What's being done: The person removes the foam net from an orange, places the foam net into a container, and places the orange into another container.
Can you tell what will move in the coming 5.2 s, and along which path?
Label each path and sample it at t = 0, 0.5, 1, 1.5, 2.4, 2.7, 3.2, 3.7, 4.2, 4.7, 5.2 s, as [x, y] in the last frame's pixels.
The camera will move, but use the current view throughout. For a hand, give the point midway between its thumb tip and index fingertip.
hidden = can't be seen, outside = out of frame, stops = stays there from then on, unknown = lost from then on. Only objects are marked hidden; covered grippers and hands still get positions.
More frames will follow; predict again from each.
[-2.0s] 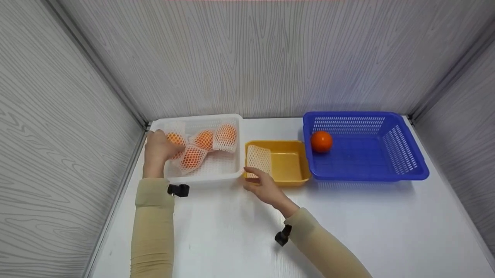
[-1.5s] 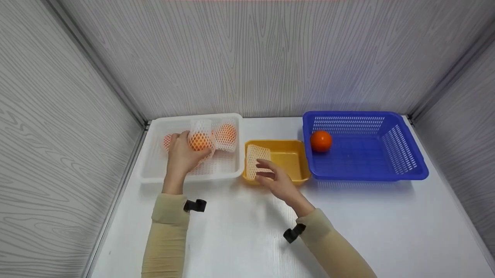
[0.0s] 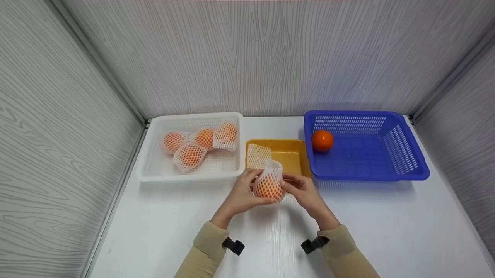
orange: [268, 190] [272, 202] [276, 209] [276, 212] [277, 212] [276, 213] [274, 212] [273, 212] [273, 211] [273, 209] [276, 212]
white foam net: [269, 183] [272, 196] [276, 203] [276, 206] [277, 206] [278, 204] [276, 204] [275, 200] [276, 196] [274, 192] [269, 180]
left hand: [267, 182] [269, 191] [272, 200] [274, 196] [273, 198] [273, 199] [272, 196] [270, 194] [269, 192] [266, 191] [263, 181]
right hand: [276, 175] [278, 186] [278, 194] [279, 196] [279, 197] [277, 196] [278, 197] [277, 193] [275, 196] [276, 195] [274, 202]

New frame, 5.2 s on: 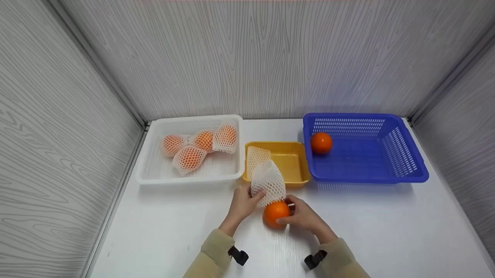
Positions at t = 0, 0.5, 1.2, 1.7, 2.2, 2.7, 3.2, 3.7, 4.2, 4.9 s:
orange: [276, 215] [280, 215] [282, 215] [282, 215] [282, 215] [292, 208] [309, 195] [328, 177] [338, 158] [341, 141]
white foam net: [268, 183] [273, 165] [278, 161] [286, 161] [286, 166] stops
left hand: [262, 183] [265, 164] [266, 158] [272, 157] [278, 162] [276, 162] [279, 166] [290, 172] [304, 178] [311, 177]
right hand: [274, 205] [278, 206] [280, 207] [280, 206] [280, 206] [288, 200] [305, 187] [326, 169] [336, 150] [340, 131]

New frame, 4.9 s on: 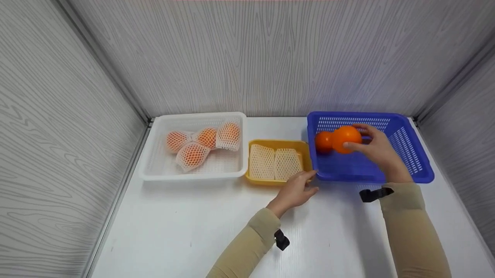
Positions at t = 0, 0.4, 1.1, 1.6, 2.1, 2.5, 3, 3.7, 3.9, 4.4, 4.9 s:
orange: [346, 140] [350, 131] [356, 138] [356, 150] [353, 151] [349, 149] [354, 147] [360, 145] stops
left hand: [315, 176] [315, 176] [314, 177] [314, 177] [313, 177] [313, 177] [307, 177] [274, 164] [265, 161] [234, 154] [213, 142]
right hand: [345, 130] [349, 122] [353, 125] [354, 139] [356, 143] [355, 137] [348, 134] [324, 140] [317, 142] [295, 153] [273, 162]

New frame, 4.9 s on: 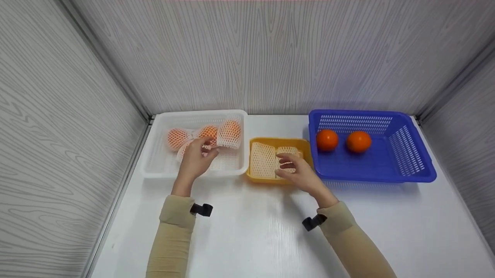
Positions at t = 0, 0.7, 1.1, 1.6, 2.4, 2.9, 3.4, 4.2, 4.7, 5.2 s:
reddish orange: [195, 154] [195, 154] [195, 154] [198, 155] [200, 157] [201, 158] [200, 158] [195, 157] [196, 142] [216, 139]
white foam net: [183, 154] [183, 154] [183, 154] [199, 156] [203, 157] [203, 158] [203, 158] [198, 156] [200, 143] [220, 139]
left hand: [214, 140] [202, 132] [198, 132] [197, 135] [196, 147] [198, 149] [197, 150] [192, 144] [193, 133] [211, 130]
right hand: [274, 160] [252, 169] [245, 167] [244, 167] [243, 165] [243, 161] [243, 161] [243, 161] [244, 161] [250, 157]

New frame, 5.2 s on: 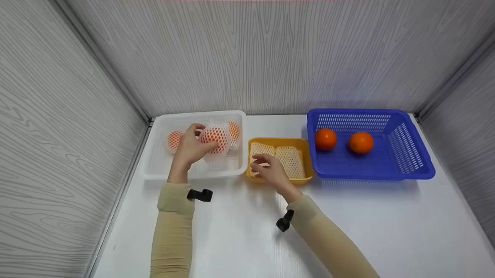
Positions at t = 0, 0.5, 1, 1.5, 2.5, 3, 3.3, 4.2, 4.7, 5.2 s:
reddish orange: [213, 140] [240, 149] [259, 161] [273, 175] [278, 202] [278, 205] stops
white foam net: [214, 140] [240, 150] [260, 162] [273, 172] [278, 199] stops
left hand: [209, 131] [233, 141] [254, 156] [262, 168] [270, 192] [275, 194] [274, 193] [274, 192] [274, 195] [272, 191]
right hand: [248, 157] [261, 151] [268, 155] [276, 166] [280, 193] [279, 191] [280, 191] [278, 190] [278, 197] [279, 189]

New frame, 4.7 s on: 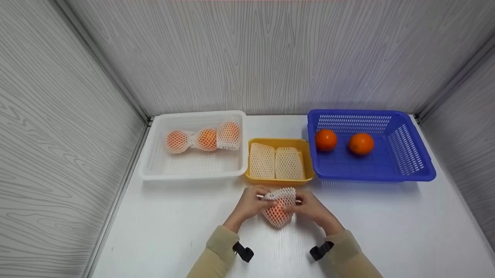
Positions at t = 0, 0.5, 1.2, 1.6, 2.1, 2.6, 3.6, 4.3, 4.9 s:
white foam net: [279, 206] [279, 203] [279, 202] [279, 199] [278, 199] [278, 193] [275, 184] [272, 162] [270, 159]
left hand: [274, 196] [273, 192] [271, 192] [272, 193] [270, 192] [271, 194] [268, 183] [261, 153] [263, 149]
right hand: [278, 198] [279, 190] [280, 192] [280, 188] [280, 190] [279, 187] [274, 199] stops

